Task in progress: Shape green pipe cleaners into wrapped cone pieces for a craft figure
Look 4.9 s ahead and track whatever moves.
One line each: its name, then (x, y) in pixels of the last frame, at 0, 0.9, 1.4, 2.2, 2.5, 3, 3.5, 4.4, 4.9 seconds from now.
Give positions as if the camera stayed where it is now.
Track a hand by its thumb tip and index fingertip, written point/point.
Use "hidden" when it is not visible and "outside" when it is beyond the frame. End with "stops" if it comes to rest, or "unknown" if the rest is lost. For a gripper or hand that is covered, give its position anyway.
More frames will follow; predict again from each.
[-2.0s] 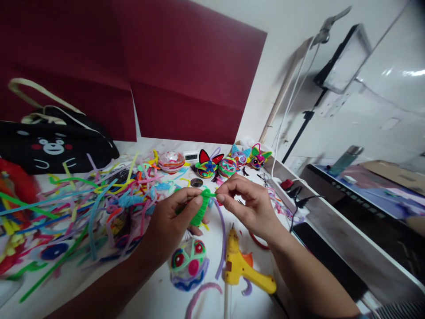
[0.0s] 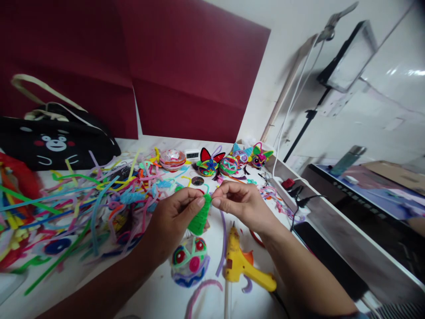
green pipe cleaner cone: (200, 217) (202, 235) (199, 215) (200, 216) (200, 216) (200, 216) (199, 215) (199, 214) (201, 210)
left hand: (207, 200)/(206, 203) (215, 212)/(213, 223) (202, 200)/(202, 204) (204, 201)/(204, 207) (202, 203)/(204, 204) (203, 202)/(201, 202) (204, 199)/(202, 197) (200, 200)/(199, 202) (200, 208)/(202, 206)
right hand: (211, 203)/(214, 203) (216, 219)/(216, 206) (209, 203)/(211, 201) (210, 205)/(211, 210) (210, 203)/(210, 207) (211, 206)/(210, 209) (211, 204)/(210, 207) (208, 206)/(209, 210) (206, 210)/(208, 216)

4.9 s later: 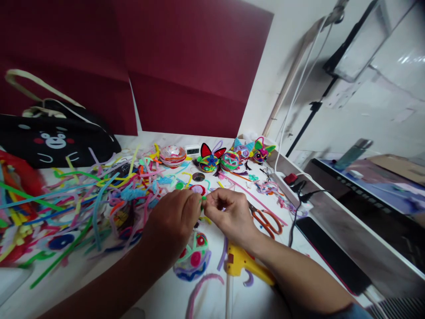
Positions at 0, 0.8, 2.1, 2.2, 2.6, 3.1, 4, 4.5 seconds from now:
green pipe cleaner cone: (201, 206) (194, 215) (188, 220) (189, 219) (194, 219) (193, 217) (194, 222) (195, 235)
left hand: (200, 204)/(202, 202) (203, 200)/(200, 200) (204, 200)/(201, 202) (205, 200)/(200, 201) (203, 199)/(199, 204) (202, 200)/(202, 203) (204, 202)/(205, 210) (213, 216)/(208, 223)
right hand: (206, 205)/(208, 212) (206, 206)/(209, 210) (199, 209)/(204, 211) (201, 203)/(204, 210) (204, 201)/(204, 202) (202, 202)/(202, 201) (209, 206)/(208, 202) (209, 217)/(214, 208)

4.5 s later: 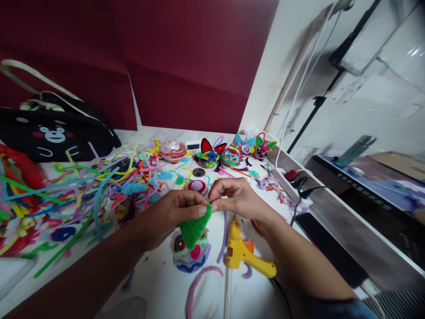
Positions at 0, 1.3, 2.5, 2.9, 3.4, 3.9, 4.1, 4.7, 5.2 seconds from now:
green pipe cleaner cone: (194, 229) (199, 207) (192, 199) (193, 195) (201, 194) (203, 190) (205, 192) (206, 194) (202, 192)
left hand: (212, 209)/(207, 217) (203, 194)/(202, 197) (204, 197)/(203, 199) (204, 195)/(205, 198) (201, 188)/(201, 194) (196, 181)/(203, 188) (203, 190)/(203, 198) (203, 193)/(202, 205) (203, 189)/(202, 196)
right hand: (208, 210)/(213, 203) (204, 195)/(208, 196) (204, 186)/(208, 193) (207, 183)/(208, 193) (213, 178)/(211, 184) (215, 180)/(216, 186) (217, 176)/(216, 189) (212, 183)/(220, 191) (203, 199)/(213, 201)

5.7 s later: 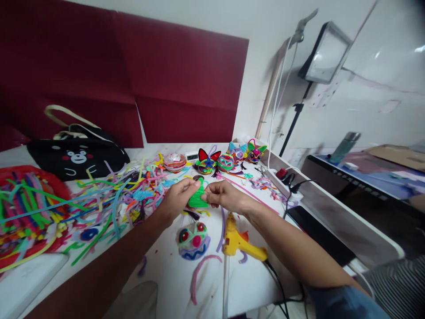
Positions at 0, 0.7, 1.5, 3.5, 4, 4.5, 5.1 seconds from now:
green pipe cleaner cone: (198, 196) (226, 197) (229, 202) stops
long green pipe cleaner: (97, 237) (97, 237) (97, 237) hidden hidden (110, 150) (169, 198)
left hand: (202, 184)/(200, 192) (181, 192)/(182, 197) unknown
right hand: (199, 201)/(211, 202) (232, 203)/(235, 203) (248, 199)/(244, 198) (248, 198)/(248, 201) (249, 197)/(249, 202) (249, 197)/(248, 200) (185, 217)/(191, 218)

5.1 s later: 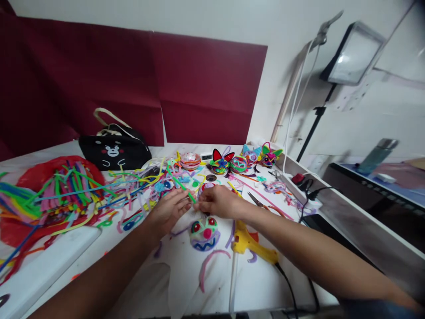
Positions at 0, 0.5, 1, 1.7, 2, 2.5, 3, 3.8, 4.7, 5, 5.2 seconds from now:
green pipe cleaner cone: (240, 202) (240, 202) (240, 202) (240, 202) (240, 202) (240, 202) (240, 202) (239, 201) (238, 198) (242, 190) (244, 184)
long green pipe cleaner: (185, 190) (180, 195) (194, 205) (236, 182) (236, 188) (236, 195) (234, 188) (231, 188) (229, 182) (232, 177) (233, 175)
left hand: (188, 195)/(184, 192) (170, 175)/(174, 174) unknown
right hand: (199, 207)/(203, 209) (192, 210)/(197, 219) (229, 226)/(238, 236) (252, 198)/(244, 199) (250, 197)/(239, 199) (246, 203)/(239, 206) (249, 200)/(247, 201) (247, 206)/(245, 201) (246, 202)/(245, 200) (249, 194)/(250, 193) (250, 187)/(251, 187)

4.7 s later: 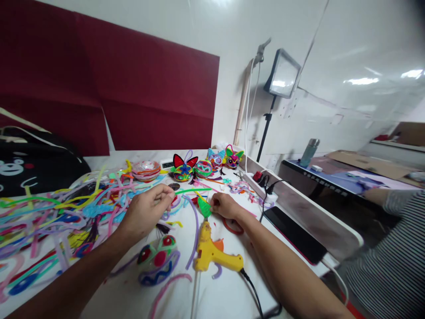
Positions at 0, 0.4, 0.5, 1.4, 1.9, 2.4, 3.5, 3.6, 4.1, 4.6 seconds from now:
green pipe cleaner cone: (204, 207) (207, 198) (207, 190) (199, 192) (203, 190) (203, 189) (205, 188) (206, 189) (208, 196) (197, 188)
long green pipe cleaner: (186, 191) (188, 185) (189, 182) (194, 188) (191, 194) (190, 193) (190, 193) (192, 194) (195, 201) (183, 193)
right hand: (213, 210)/(211, 207) (213, 200)/(215, 199) (212, 193)/(215, 193) (205, 198)/(207, 198) (206, 199)/(209, 199) (207, 197)/(210, 197) (208, 197)/(211, 195) (208, 197)/(209, 195) (207, 194)/(205, 195) (193, 188)/(193, 194)

